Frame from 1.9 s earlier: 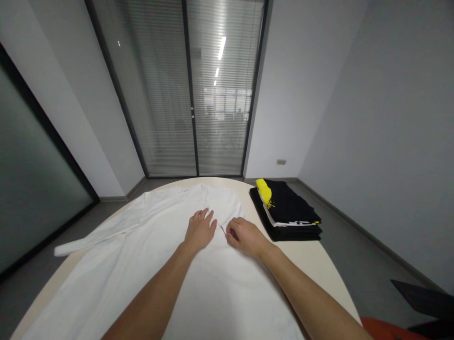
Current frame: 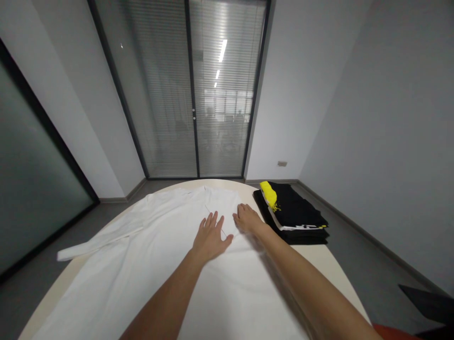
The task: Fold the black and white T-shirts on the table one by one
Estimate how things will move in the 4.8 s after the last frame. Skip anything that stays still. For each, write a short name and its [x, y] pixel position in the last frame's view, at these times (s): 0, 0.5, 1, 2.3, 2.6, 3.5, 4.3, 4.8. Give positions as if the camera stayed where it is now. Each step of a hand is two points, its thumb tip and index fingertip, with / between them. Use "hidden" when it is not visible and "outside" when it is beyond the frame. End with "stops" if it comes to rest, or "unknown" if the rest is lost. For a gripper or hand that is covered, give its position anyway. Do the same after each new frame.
white T-shirt: [181, 266] [180, 260] [181, 263] [185, 271] [184, 273] [173, 280] [164, 285] [161, 291]
left hand: [231, 236]/[223, 217] [231, 235]/[224, 216] [231, 236]/[223, 216] [232, 235]/[219, 217] [230, 234]/[219, 216] [222, 225]/[220, 217] [211, 221]/[212, 212] [209, 228]/[211, 219]
right hand: [234, 213]/[238, 208] [230, 203]/[235, 195] [234, 207]/[239, 201] [246, 229]/[251, 226] [244, 226]/[250, 225] [234, 266]/[238, 266] outside/[200, 301] outside

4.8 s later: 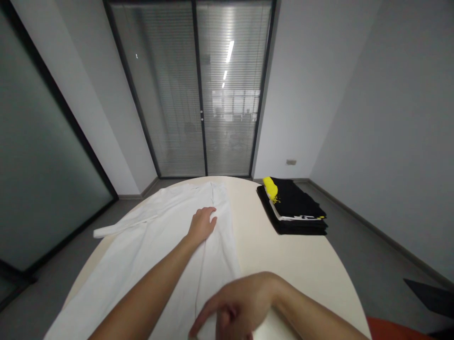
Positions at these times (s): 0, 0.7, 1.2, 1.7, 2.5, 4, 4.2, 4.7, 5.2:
white T-shirt: [174, 261] [175, 255] [190, 246] [193, 250] [186, 264] [186, 262] [186, 261] [187, 258] [186, 249]
left hand: [214, 216]/[216, 209] [211, 219]/[204, 208] [224, 209]/[216, 200] [223, 217]/[223, 209] [216, 243]/[220, 229] [218, 245]/[227, 239] [219, 245]/[227, 236] [221, 255]/[228, 237] [221, 267]/[227, 237]
right hand: [212, 335]/[191, 323] [227, 210]/[224, 210] [240, 201]/[237, 202] [236, 209]/[236, 206] [230, 322]/[237, 302] unknown

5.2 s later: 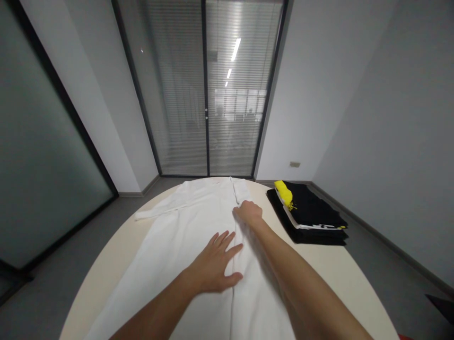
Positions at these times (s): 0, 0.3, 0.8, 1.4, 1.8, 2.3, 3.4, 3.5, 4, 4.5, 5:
white T-shirt: [199, 259] [198, 258] [198, 258] [198, 262] [198, 263] [201, 268] [201, 270] [201, 270] [203, 270] [202, 272] [201, 265]
left hand: [238, 281]/[243, 246] [237, 273]/[241, 244] [236, 261]/[243, 260] [228, 275]/[240, 269] [228, 279]/[239, 276] [232, 295]/[245, 300] outside outside outside [234, 282]/[238, 274] [235, 262]/[235, 238]

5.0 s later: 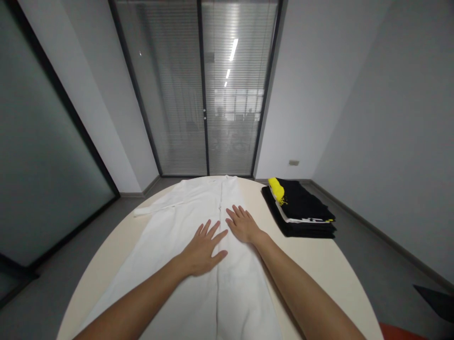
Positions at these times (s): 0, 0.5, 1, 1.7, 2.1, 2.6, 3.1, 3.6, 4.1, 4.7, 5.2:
white T-shirt: [194, 257] [198, 252] [197, 257] [197, 256] [197, 255] [197, 257] [198, 258] [200, 257] [215, 261] stops
left hand: [226, 253]/[227, 232] [228, 234]/[227, 217] [220, 227]/[225, 225] [222, 227]/[225, 225] [225, 242]/[231, 225] [229, 251]/[239, 236] [266, 303]/[281, 308] [292, 331]/[293, 330] outside [253, 292]/[254, 253] [213, 228]/[210, 221]
right hand: [226, 220]/[228, 209] [227, 208]/[228, 203] [226, 286]/[218, 280] outside [236, 251]/[230, 236] [244, 239]/[240, 231] [253, 225]/[247, 223] [249, 210]/[254, 214] [261, 210]/[259, 209] [239, 209]/[245, 203] [237, 206]/[245, 207]

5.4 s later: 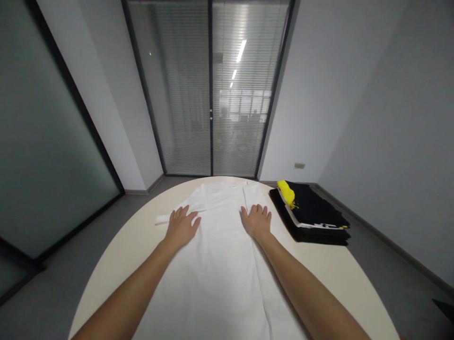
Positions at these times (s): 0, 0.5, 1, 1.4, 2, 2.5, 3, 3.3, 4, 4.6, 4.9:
white T-shirt: [221, 259] [218, 254] [219, 254] [220, 255] [218, 255] [217, 253] [219, 251] [219, 250] [218, 247] [219, 240] [220, 238]
left hand: [198, 218]/[197, 213] [167, 204]/[166, 194] [165, 197]/[170, 185] [204, 208]/[215, 201] [185, 219]/[186, 207] [181, 217]/[183, 211] [178, 219]/[185, 213] [180, 211]/[185, 212] [181, 214]/[185, 211] stops
right hand: [244, 207]/[253, 209] [245, 208]/[251, 207] [245, 208]/[252, 207] [245, 209]/[252, 207] [241, 211]/[242, 204] [216, 211]/[213, 211] [218, 217]/[210, 211] [211, 215]/[208, 210] [206, 206]/[205, 200] [205, 191]/[200, 186] [199, 192]/[197, 188]

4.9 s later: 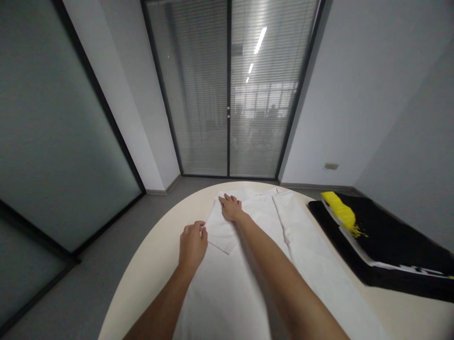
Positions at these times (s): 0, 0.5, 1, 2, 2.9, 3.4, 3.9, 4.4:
white T-shirt: [251, 264] [254, 265] [254, 264] [256, 272] [272, 284] [276, 285] stops
left hand: [203, 229]/[205, 225] [203, 230]/[205, 224] [205, 231]/[211, 224] [205, 232]/[203, 235] [255, 260]/[256, 243] [271, 272]/[275, 260] [277, 288]/[286, 273] [279, 295]/[289, 277]
right hand: [223, 204]/[219, 197] [225, 201]/[218, 192] [217, 202]/[212, 196] [219, 213]/[222, 211] [244, 219]/[245, 221] [257, 217]/[259, 209] [259, 218]/[254, 209] [265, 219]/[260, 207]

